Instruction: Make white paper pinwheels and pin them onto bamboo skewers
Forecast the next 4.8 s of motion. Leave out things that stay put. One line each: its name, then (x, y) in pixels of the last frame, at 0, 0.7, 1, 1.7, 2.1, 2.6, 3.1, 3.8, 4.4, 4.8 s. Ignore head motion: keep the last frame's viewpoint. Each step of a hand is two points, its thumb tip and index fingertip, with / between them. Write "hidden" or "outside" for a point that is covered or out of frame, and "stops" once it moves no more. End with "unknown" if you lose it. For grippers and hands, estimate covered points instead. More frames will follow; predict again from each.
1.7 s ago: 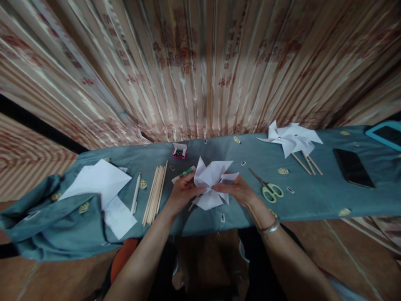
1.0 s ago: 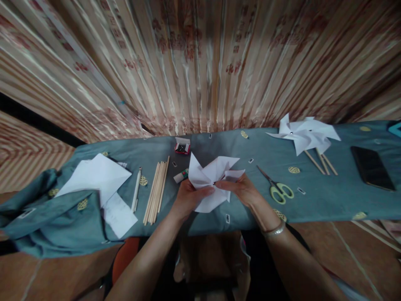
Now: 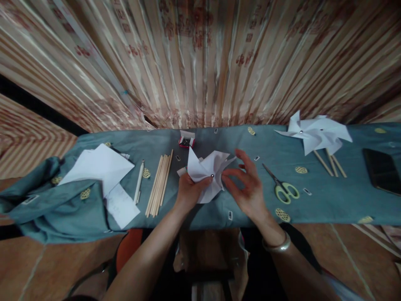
left hand: (214, 178)/(210, 173) (216, 182)/(213, 178) (216, 182)/(214, 178) (214, 184)/(215, 180) (214, 183)/(215, 181) (212, 183)/(215, 180) (214, 183)/(215, 180) (210, 180)/(211, 177) (214, 179)/(210, 172) (215, 181)/(210, 174)
right hand: (226, 176)/(223, 174) (220, 182)/(215, 180) (221, 183)/(214, 180) (219, 183)/(210, 182) (218, 182)/(210, 182) (218, 182)/(207, 179) (218, 183)/(211, 183) (222, 183)/(217, 185) (238, 175)/(235, 168) (248, 165)/(241, 167)

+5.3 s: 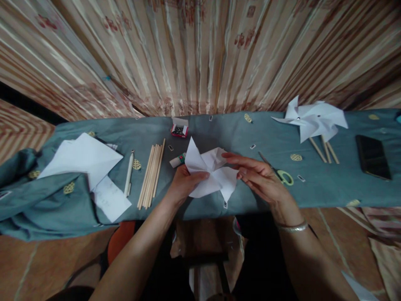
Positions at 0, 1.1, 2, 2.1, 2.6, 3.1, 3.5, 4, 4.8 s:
white paper pinwheel: (211, 171) (213, 176) (213, 178) (213, 178) (213, 179) (212, 177) (213, 176) (196, 163) (192, 165)
left hand: (212, 175)/(208, 169) (218, 182)/(216, 175) (218, 184)/(216, 177) (218, 184)/(216, 177) (219, 184)/(216, 178) (221, 184)/(217, 178) (218, 181)/(216, 177) (198, 166)/(195, 161) (193, 167)/(193, 163)
right hand: (237, 171)/(228, 161) (226, 181)/(229, 183) (221, 181)/(228, 184) (220, 181)/(228, 184) (219, 180)/(227, 184) (219, 180)/(227, 183) (218, 180)/(226, 182) (244, 160)/(240, 157) (230, 171)/(225, 172)

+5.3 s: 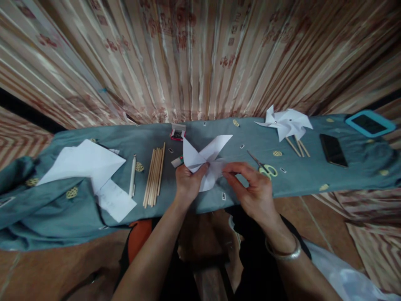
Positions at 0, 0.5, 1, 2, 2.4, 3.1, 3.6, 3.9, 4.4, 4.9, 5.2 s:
white paper pinwheel: (206, 162) (216, 165) (217, 166) (216, 167) (217, 169) (217, 168) (219, 171) stops
left hand: (208, 164)/(207, 163) (218, 168)/(217, 167) (221, 169)/(219, 170) (221, 171)/(219, 168) (226, 173)/(222, 169) (224, 172)/(218, 168) (224, 173)/(219, 171) (223, 173)/(219, 171) stops
right hand: (227, 174)/(222, 174) (227, 169)/(225, 171) (226, 171)/(224, 172) (225, 172)/(224, 173) (226, 172)/(225, 173) (223, 171)/(226, 157) (226, 174)/(226, 170) (227, 174)/(227, 171) (227, 175)/(224, 172) stops

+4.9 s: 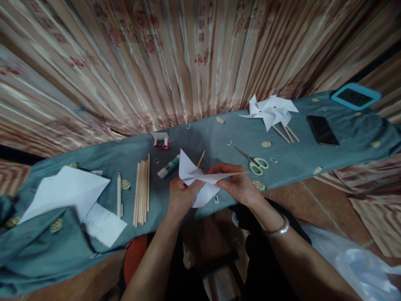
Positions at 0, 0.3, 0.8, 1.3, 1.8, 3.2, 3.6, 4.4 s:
white paper pinwheel: (204, 179) (203, 179) (203, 178) (203, 178) (203, 178) (195, 178) (190, 180) (226, 159)
bamboo skewer: (200, 161) (200, 161) (200, 161) (200, 161) (200, 161) (200, 161) (200, 161) (194, 174)
left hand: (204, 179)/(203, 176) (205, 179)/(203, 177) (205, 177)/(202, 176) (205, 178)/(203, 176) (208, 180)/(204, 177) (199, 180)/(197, 175) (194, 181)/(191, 176) (191, 169)/(195, 167)
right hand: (211, 181)/(208, 177) (213, 180)/(208, 179) (210, 178)/(208, 177) (210, 178)/(208, 177) (208, 181)/(208, 176) (199, 180)/(199, 172) (194, 181)/(194, 172) (231, 160)/(232, 158)

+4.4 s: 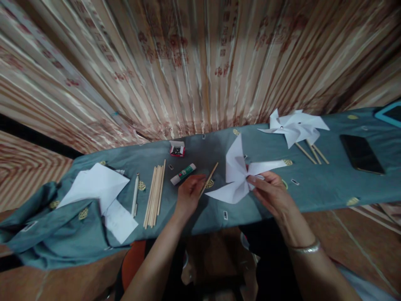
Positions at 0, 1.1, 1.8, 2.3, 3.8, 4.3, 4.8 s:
white paper pinwheel: (241, 176) (223, 191) (224, 190) (225, 190) (226, 190) (226, 189) (228, 180)
bamboo skewer: (206, 185) (225, 180) (226, 180) (227, 181) (228, 181) (228, 181) (206, 216)
left hand: (204, 179)/(208, 178) (216, 192)/(213, 188) (217, 192)/(214, 188) (218, 193)/(217, 190) (218, 194)/(218, 191) (219, 194)/(218, 192) (223, 201)/(222, 201)
right hand: (247, 178)/(248, 175) (243, 193)/(232, 185) (245, 193)/(233, 184) (245, 192)/(235, 184) (241, 189)/(235, 184) (239, 188)/(235, 184) (234, 182)/(230, 175)

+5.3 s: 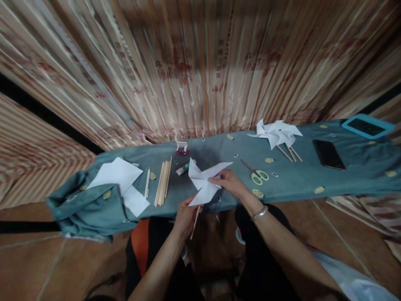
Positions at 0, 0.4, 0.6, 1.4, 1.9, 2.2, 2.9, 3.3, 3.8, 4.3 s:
white paper pinwheel: (206, 181) (199, 197) (198, 197) (203, 198) (203, 200) (201, 215) (211, 216) stops
bamboo skewer: (196, 218) (199, 237) (200, 236) (205, 237) (205, 236) (201, 243) (209, 242) stops
left hand: (205, 203)/(204, 201) (204, 215)/(202, 213) (203, 215)/(200, 212) (207, 219)/(204, 216) (207, 215)/(204, 215) (203, 223)/(203, 218) (213, 224)/(214, 226) (210, 224)/(214, 227) (212, 225)/(214, 226) (216, 226)/(212, 222)
right hand: (208, 180)/(206, 179) (200, 196)/(201, 194) (201, 196)/(203, 195) (205, 197)/(205, 197) (206, 198)/(204, 198) (209, 209)/(203, 210) (223, 217)/(214, 207) (222, 218)/(215, 208) (223, 217)/(215, 207) (222, 213)/(214, 209)

